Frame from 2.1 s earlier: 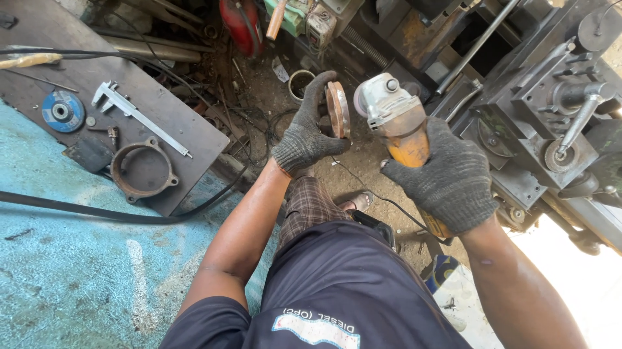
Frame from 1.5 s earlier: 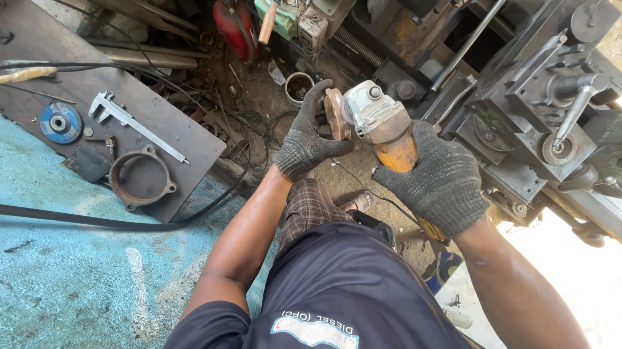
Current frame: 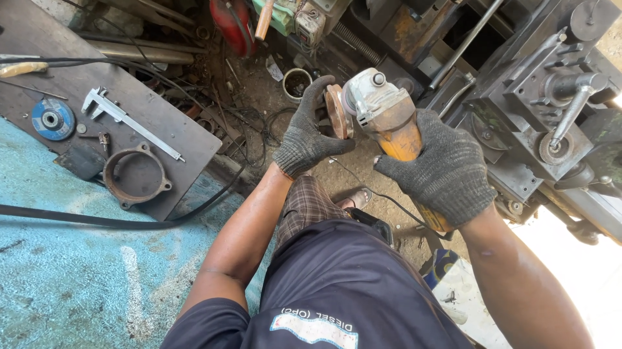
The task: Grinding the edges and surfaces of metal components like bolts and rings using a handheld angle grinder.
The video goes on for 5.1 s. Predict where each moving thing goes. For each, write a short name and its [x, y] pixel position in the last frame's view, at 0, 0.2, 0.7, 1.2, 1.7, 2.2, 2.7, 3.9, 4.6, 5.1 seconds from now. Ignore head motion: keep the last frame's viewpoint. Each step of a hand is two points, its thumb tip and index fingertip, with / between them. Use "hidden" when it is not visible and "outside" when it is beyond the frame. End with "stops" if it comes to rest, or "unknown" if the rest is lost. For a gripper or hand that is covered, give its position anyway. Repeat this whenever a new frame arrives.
rusty metal ring: [338, 112] [335, 109] [342, 109] [339, 106] [345, 106] [345, 117] [332, 114] [340, 126] [339, 118] [339, 125]
orange angle grinder: [397, 132] [397, 141] [405, 144] [406, 147] [411, 149] [408, 146] [411, 153] [404, 140] [400, 159] [401, 153]
left hand: [359, 141]/[337, 81] [354, 138]/[332, 79] [359, 139]/[339, 82] [357, 134]/[332, 80] [361, 134]/[338, 83] [359, 149]/[343, 86] [347, 143]/[321, 78] [347, 158]/[337, 91] [354, 144]/[330, 91] [350, 154]/[337, 94]
right hand: [377, 163]/[404, 121] [376, 170]/[409, 138] [384, 176]/[417, 129] [384, 178]/[420, 143] [386, 180]/[421, 129] [385, 178]/[421, 138] [387, 183]/[426, 146] [377, 171]/[413, 134] [377, 188]/[402, 149] [377, 183]/[417, 138]

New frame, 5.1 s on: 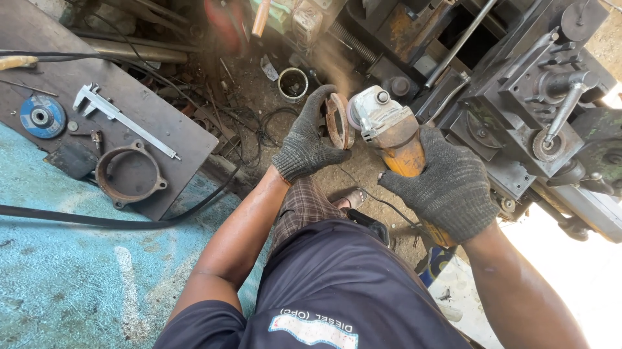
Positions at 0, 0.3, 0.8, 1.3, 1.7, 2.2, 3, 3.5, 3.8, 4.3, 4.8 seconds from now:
orange angle grinder: [401, 148] [399, 137] [395, 147] [394, 140] [395, 140] [395, 130] [402, 152] [407, 149] [406, 142] [406, 145] [408, 146]
right hand: [377, 179]/[417, 134] [378, 165]/[408, 132] [374, 173]/[408, 134] [373, 166]/[403, 125] [377, 171]/[401, 122] [379, 160]/[401, 122] [384, 179]/[403, 141] [386, 176]/[407, 141] [385, 171]/[420, 132] [383, 176]/[421, 143] [386, 169]/[413, 131]

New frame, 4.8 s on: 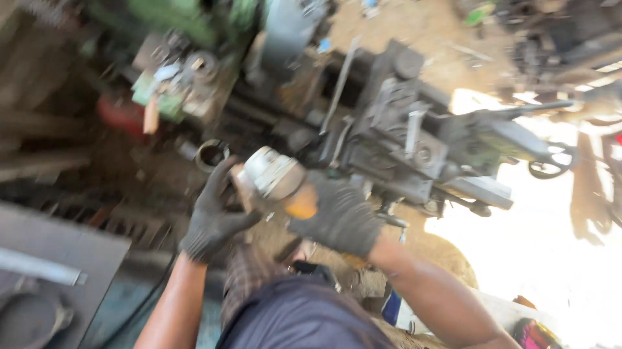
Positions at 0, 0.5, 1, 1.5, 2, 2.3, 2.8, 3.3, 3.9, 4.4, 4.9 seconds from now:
rusty metal ring: [244, 190] [242, 184] [240, 184] [240, 184] [240, 181] [240, 180] [231, 178] [235, 179] [235, 186] stops
orange angle grinder: [297, 196] [293, 189] [305, 186] [296, 193] [295, 195] [297, 197] [304, 191] [297, 199] [290, 197] [285, 191] [282, 191]
left hand: [262, 214]/[236, 161] [261, 214]/[232, 158] [259, 210]/[231, 155] [257, 207]/[227, 153] [260, 201]/[226, 155] [262, 204]/[231, 162] [253, 194]/[214, 151] [257, 201]/[217, 154] [252, 206]/[221, 154] stops
right hand: [283, 221]/[300, 181] [279, 220]/[305, 186] [291, 212]/[311, 179] [280, 218]/[301, 187] [280, 218]/[299, 186] [281, 219]/[300, 184] [289, 220]/[309, 185] [284, 226]/[305, 190] [275, 222]/[296, 184] [272, 217]/[294, 180] [269, 220]/[290, 186]

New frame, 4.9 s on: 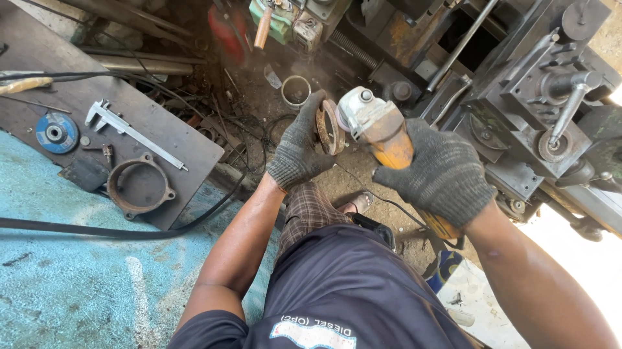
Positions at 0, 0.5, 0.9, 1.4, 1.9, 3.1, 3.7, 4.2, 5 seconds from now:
rusty metal ring: [329, 127] [333, 131] [333, 131] [328, 123] [334, 128] [341, 133] [340, 127] [340, 131] [344, 134]
orange angle grinder: [389, 143] [395, 144] [394, 134] [391, 158] [400, 156] [404, 147] stops
left hand: [341, 150]/[327, 90] [344, 146]/[336, 93] [329, 158]/[334, 95] [336, 150]/[322, 86] [340, 155]/[334, 91] [345, 163]/[339, 93] [347, 161]/[335, 91] [347, 165]/[339, 95] [351, 165]/[337, 105]
right hand: [367, 170]/[397, 141] [372, 173]/[401, 136] [371, 159]/[401, 127] [371, 181]/[401, 148] [378, 182]/[409, 150] [380, 169]/[412, 144] [386, 171]/[417, 141] [385, 178]/[416, 147] [384, 180]/[414, 151]

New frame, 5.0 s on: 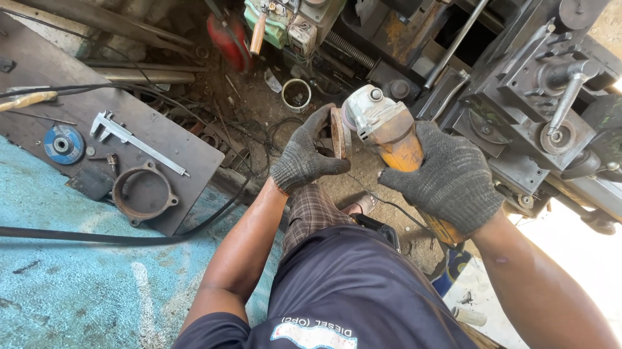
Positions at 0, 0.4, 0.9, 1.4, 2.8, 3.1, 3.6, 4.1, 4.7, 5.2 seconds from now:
rusty metal ring: [340, 134] [330, 124] [336, 131] [335, 132] [331, 122] [334, 120] [334, 130] [333, 138] stops
orange angle grinder: [398, 145] [406, 155] [400, 151] [397, 154] [433, 161] [408, 161] [394, 156] [387, 144] [390, 150] [388, 141]
left hand: [348, 164]/[332, 105] [344, 151]/[317, 96] [343, 163]/[336, 96] [343, 163]/[330, 97] [339, 138]/[322, 102] [347, 149]/[315, 89] [345, 160]/[331, 95] [339, 163]/[333, 101] [331, 161]/[330, 104] [328, 164]/[334, 108]
right hand: [380, 177]/[409, 148] [386, 178]/[416, 153] [379, 174]/[411, 149] [374, 181]/[403, 148] [413, 181]/[433, 147] [379, 186]/[414, 148] [371, 180]/[404, 149] [369, 170]/[400, 143] [368, 176]/[399, 146] [366, 169]/[397, 142]

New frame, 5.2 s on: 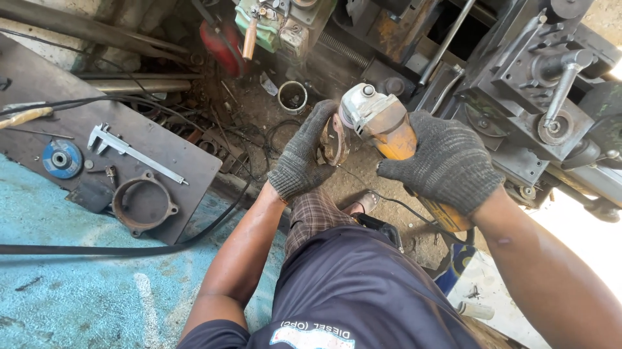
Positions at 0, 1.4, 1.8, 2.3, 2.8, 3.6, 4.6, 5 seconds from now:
orange angle grinder: [394, 136] [403, 143] [402, 149] [403, 150] [403, 150] [400, 156] [420, 148] [404, 158]
left hand: [332, 162]/[337, 106] [349, 171]/[339, 100] [352, 170]/[340, 103] [351, 170]/[336, 103] [349, 169]/[331, 103] [347, 165]/[328, 104] [346, 165]/[323, 99] [350, 156]/[328, 102]
right hand: [373, 165]/[403, 137] [385, 172]/[415, 146] [384, 178]/[414, 150] [382, 178]/[413, 151] [381, 180]/[412, 151] [380, 180]/[411, 151] [398, 178]/[430, 152] [387, 189]/[408, 144]

